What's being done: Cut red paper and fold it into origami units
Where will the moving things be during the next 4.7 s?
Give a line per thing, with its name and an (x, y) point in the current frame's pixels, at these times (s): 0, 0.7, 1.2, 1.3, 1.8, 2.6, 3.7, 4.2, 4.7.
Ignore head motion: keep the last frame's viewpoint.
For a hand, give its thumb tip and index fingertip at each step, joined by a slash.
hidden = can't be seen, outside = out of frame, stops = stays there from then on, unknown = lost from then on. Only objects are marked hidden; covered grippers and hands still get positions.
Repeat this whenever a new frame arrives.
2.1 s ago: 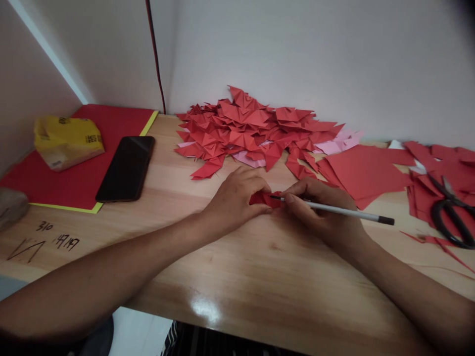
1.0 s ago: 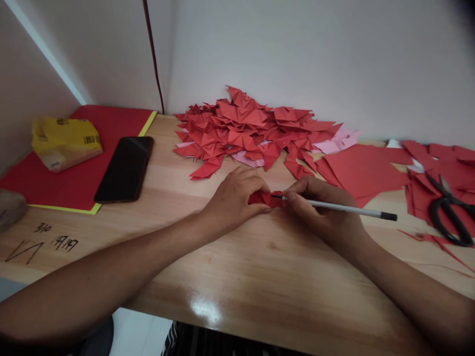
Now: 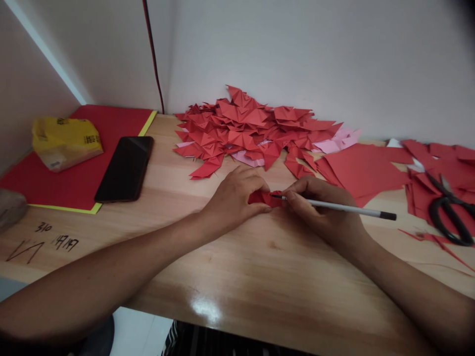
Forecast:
small folded red origami piece: (266, 199) (270, 196) (270, 193) (270, 193) (265, 179) (267, 93) hidden hidden hidden
white pen with black end: (334, 206) (344, 202) (326, 205) (327, 206) (335, 197) (334, 198) (453, 204) stops
red paper sheet: (364, 171) (364, 171) (364, 171) (364, 171) (364, 171) (364, 171) (364, 171) (374, 166) (384, 158)
left hand: (271, 207)/(267, 199) (272, 207)/(270, 195) (275, 207)/(273, 189) (276, 207)/(273, 189) (269, 192)/(270, 174) (262, 101)/(264, 86) (273, 193)/(280, 198) (277, 196)/(280, 200) (273, 192)/(280, 196)
right hand: (288, 196)/(291, 204) (302, 183)/(298, 181) (294, 185)/(294, 183) (296, 186)/(294, 183) (307, 176)/(303, 174) (308, 176)/(301, 176) unknown

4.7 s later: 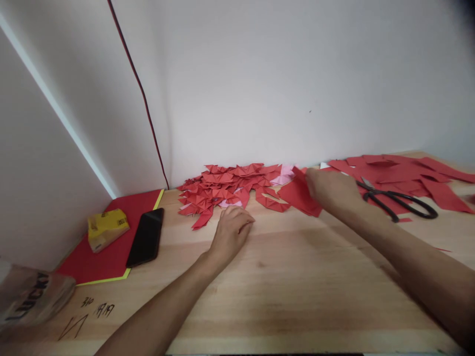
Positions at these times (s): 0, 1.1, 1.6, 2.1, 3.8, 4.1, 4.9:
red paper sheet: (306, 183) (262, 221) (262, 220) (268, 227) (251, 230) (253, 228) (247, 234)
left hand: (250, 223)/(256, 225) (242, 214)/(241, 207) (241, 213)/(241, 208) (249, 222)/(251, 222) (255, 252)/(241, 241) (255, 243)/(245, 240) (238, 253)/(247, 253)

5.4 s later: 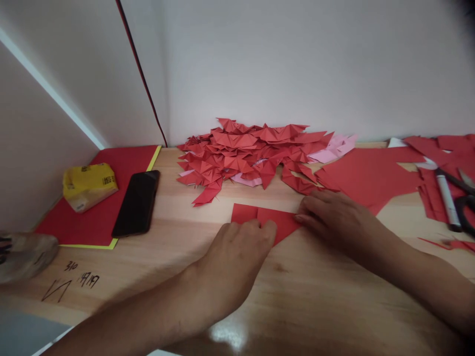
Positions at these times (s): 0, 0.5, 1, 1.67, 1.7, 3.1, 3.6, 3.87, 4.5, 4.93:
left hand: (246, 247)/(262, 247) (247, 243)/(262, 244) (244, 241)/(260, 240) (255, 235)/(277, 224) (255, 235)/(278, 223) (252, 234)/(275, 220) (258, 234)/(271, 221) (293, 263)/(300, 228) (264, 298)/(256, 248) (262, 290)/(256, 246)
right hand: (295, 215)/(307, 221) (303, 209)/(310, 219) (303, 211)/(315, 221) (305, 210)/(316, 221) (305, 209)/(316, 220) (310, 253)/(304, 222) (294, 273)/(284, 232) (292, 270)/(280, 237) (290, 269)/(286, 233) (265, 298)/(257, 251)

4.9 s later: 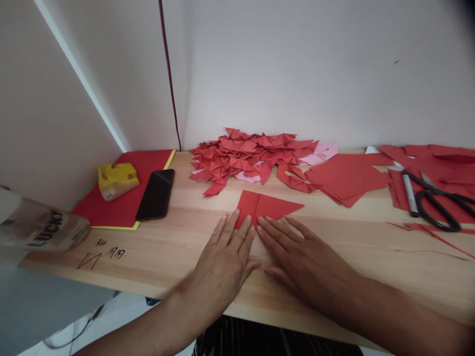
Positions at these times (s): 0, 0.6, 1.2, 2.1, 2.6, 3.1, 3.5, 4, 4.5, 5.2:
red paper sheet: (262, 211) (261, 212) (267, 221) (276, 239) (275, 236) (270, 246) (278, 246) (267, 252) (278, 251) (278, 272)
left hand: (260, 261)/(255, 228) (257, 255)/(255, 229) (275, 272)/(273, 240) (269, 258)/(264, 231) (261, 257)/(267, 240) (263, 274)/(263, 253) (260, 300)/(258, 272) (261, 311)/(258, 279) (259, 319)/(258, 279) (255, 332)/(255, 291)
right hand: (262, 265)/(256, 232) (295, 236)/(293, 213) (285, 263)/(279, 246) (276, 324)/(276, 269) (267, 273)/(264, 237) (262, 241)/(260, 214) (260, 298)/(250, 254) (265, 238)/(262, 210) (260, 309)/(245, 263) (280, 309)/(269, 262)

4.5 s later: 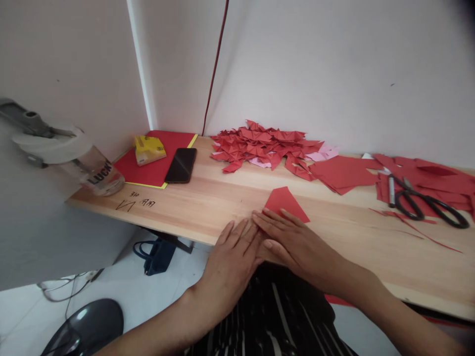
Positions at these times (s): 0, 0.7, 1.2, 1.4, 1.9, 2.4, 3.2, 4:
red paper sheet: (281, 211) (280, 227) (277, 229) (276, 230) (281, 246) (281, 260) (295, 206) (313, 188)
left hand: (261, 256)/(263, 232) (258, 261)/(261, 235) (252, 261)/(262, 243) (245, 259)/(251, 242) (252, 266)/(260, 261) (264, 239)/(268, 229) (295, 185)/(287, 197) (299, 197)/(278, 206)
right hand: (264, 246)/(253, 220) (277, 254)/(272, 223) (280, 232)/(277, 207) (280, 234)/(279, 208) (274, 268)/(278, 223) (300, 258)/(275, 242) (303, 167)/(296, 170) (308, 164)/(314, 174)

